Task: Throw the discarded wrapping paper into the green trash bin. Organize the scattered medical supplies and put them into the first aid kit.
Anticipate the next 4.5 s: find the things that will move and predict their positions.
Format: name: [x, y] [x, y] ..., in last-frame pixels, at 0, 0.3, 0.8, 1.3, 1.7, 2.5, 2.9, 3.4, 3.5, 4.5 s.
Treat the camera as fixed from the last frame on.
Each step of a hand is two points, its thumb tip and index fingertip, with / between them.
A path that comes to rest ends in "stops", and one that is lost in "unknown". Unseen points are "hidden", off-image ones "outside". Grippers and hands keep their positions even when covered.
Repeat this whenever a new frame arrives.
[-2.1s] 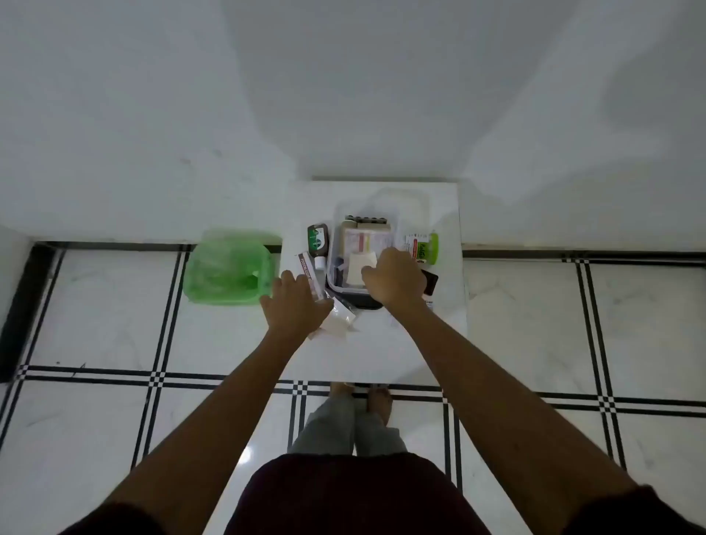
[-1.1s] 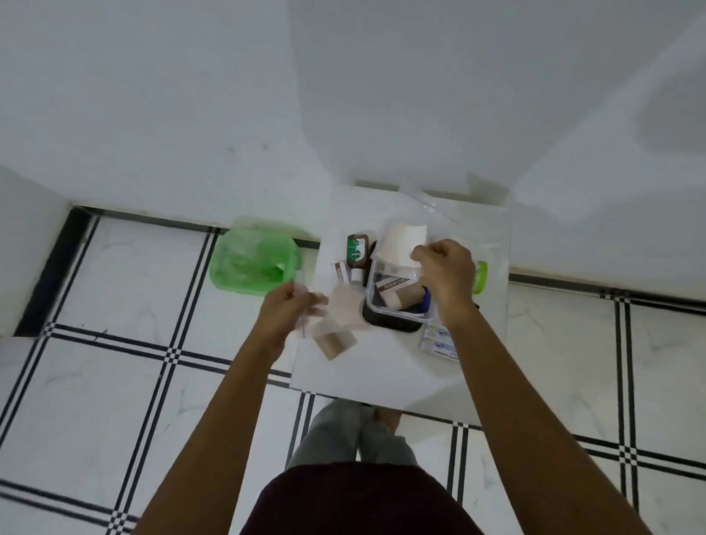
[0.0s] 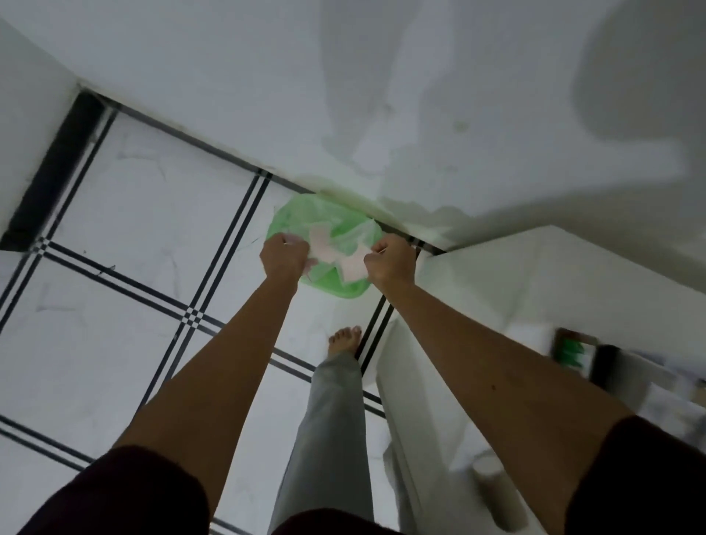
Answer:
white paper wrapper: [353, 265] [333, 267] [324, 246] stops
tan bandage roll: [499, 492] [499, 492] [499, 492] [499, 492] hidden hidden [579, 526] [687, 506] [680, 501] [657, 489]
blue and white packets: [644, 513] [644, 513] [644, 513] [644, 513] [644, 513] [620, 502] [627, 493] outside outside [622, 427]
left hand: [303, 249]/[302, 244] [308, 249]/[295, 241] [331, 267]/[330, 251] [584, 469]/[572, 422] outside outside/[515, 465] outside/[582, 496] outside outside/[687, 479] [662, 491]/[652, 468]
right hand: [375, 261]/[373, 255] [343, 256]/[349, 247] [363, 264]/[367, 254] [634, 483]/[626, 445] outside outside/[664, 503] outside/[666, 532] outside outside [703, 451]/[693, 460]

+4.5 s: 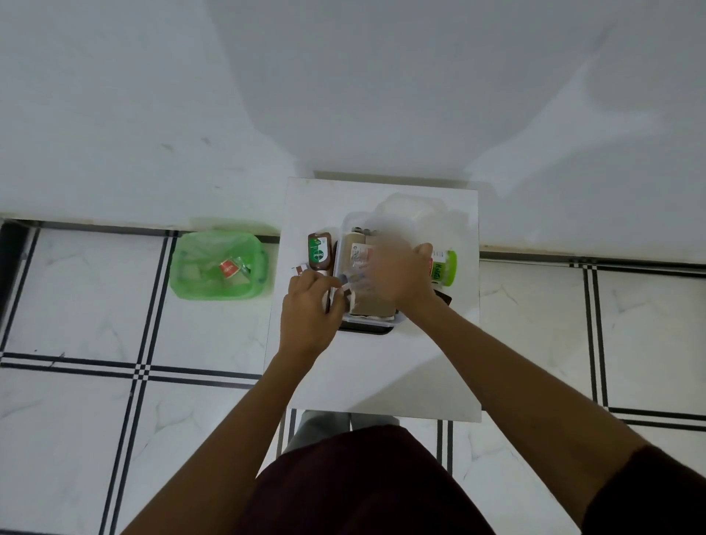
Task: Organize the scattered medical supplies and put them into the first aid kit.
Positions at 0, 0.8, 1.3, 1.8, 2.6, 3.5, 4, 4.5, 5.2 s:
blue and white packets: [355, 278] [371, 276] [371, 276] hidden hidden hidden hidden hidden hidden
brown antiseptic bottle with green label: [320, 250] [323, 245] [310, 220] [385, 272] [376, 276] stops
white jar with green cap: [441, 268] [428, 255] [447, 233] [387, 218] [377, 234] [384, 254] stops
long white ointment box: [299, 270] [299, 270] [299, 270] [299, 270] [299, 270] [300, 287] [347, 263] [361, 257] [356, 262]
dark blister pack of pills: [443, 298] [443, 298] [443, 298] [443, 298] [443, 298] [429, 299] [439, 276] [396, 283] [380, 296]
left hand: [339, 291]/[337, 283] [327, 259]/[314, 244] [319, 237]/[306, 216] [367, 291]/[382, 268] [350, 280]/[352, 264] [316, 292]/[297, 292] [357, 260]/[338, 238] [364, 267]/[354, 223] [363, 263]/[346, 241]
right hand: [379, 265]/[376, 273] [435, 268]/[431, 245] [438, 258]/[451, 226] [381, 243]/[388, 210] [389, 253]/[392, 242] [425, 314]/[436, 294] [433, 268]/[448, 262] [388, 276]/[394, 264] [383, 283]/[393, 264]

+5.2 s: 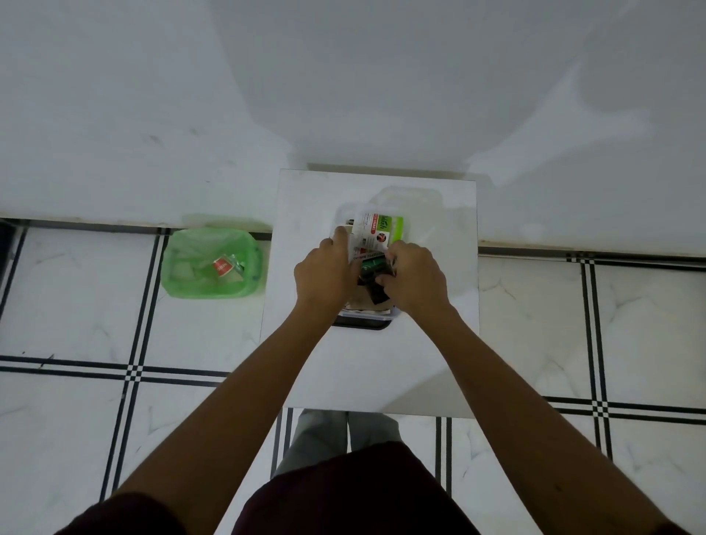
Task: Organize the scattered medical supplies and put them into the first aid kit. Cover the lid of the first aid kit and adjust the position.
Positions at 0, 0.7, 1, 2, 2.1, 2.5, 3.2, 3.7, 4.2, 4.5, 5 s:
long white ointment box: [350, 251] [343, 254] [342, 263] [335, 278] [335, 278] [335, 278] [335, 278] hidden hidden hidden hidden
clear plastic first aid box: [367, 265] [367, 265] [367, 265] [370, 263] [369, 263] [355, 258] [357, 275] [330, 267] [327, 273] hidden hidden
dark lid with first aid label: [362, 323] [362, 323] [362, 323] [362, 323] [359, 322] [356, 322] [413, 269] [375, 272] [371, 273] [360, 273] [360, 271]
left hand: [358, 255]/[340, 233] [353, 264]/[341, 229] [360, 280]/[338, 248] [330, 270]/[330, 272] [331, 272]/[331, 270] [313, 273]/[312, 266] [317, 292]/[315, 286] [328, 263]/[322, 277] [332, 282]/[318, 280] [324, 288]/[318, 284] [321, 314]/[318, 307]
right hand: [379, 276]/[390, 256] [356, 256]/[348, 226] [344, 243]/[347, 230] [412, 303]/[408, 309] [412, 308]/[405, 319] [387, 308]/[405, 315] [421, 261]/[418, 248] [327, 306]/[345, 272] [414, 281]/[421, 280] [398, 278]/[401, 288] [393, 314]/[403, 305]

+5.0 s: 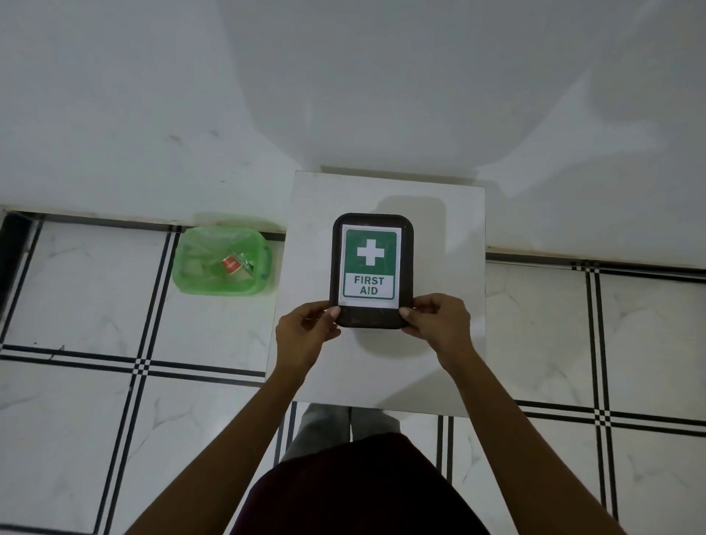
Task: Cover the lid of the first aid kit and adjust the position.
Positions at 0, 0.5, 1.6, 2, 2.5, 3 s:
clear plastic first aid box: hidden hidden [371, 273] [370, 277] [370, 254] [369, 256]
dark lid with first aid label: [372, 270] [373, 270] [372, 269] [371, 273] [370, 247] [370, 247]
left hand: [334, 311]/[330, 305] [334, 306]/[330, 305] [339, 244]/[336, 249] [341, 245]/[339, 250] [343, 199]/[338, 206] [342, 199]/[343, 202]
right hand: [402, 313]/[412, 305] [401, 310]/[410, 309] [406, 246]/[408, 246] [406, 248]/[405, 254] [405, 207]/[404, 211] [410, 206]/[407, 210]

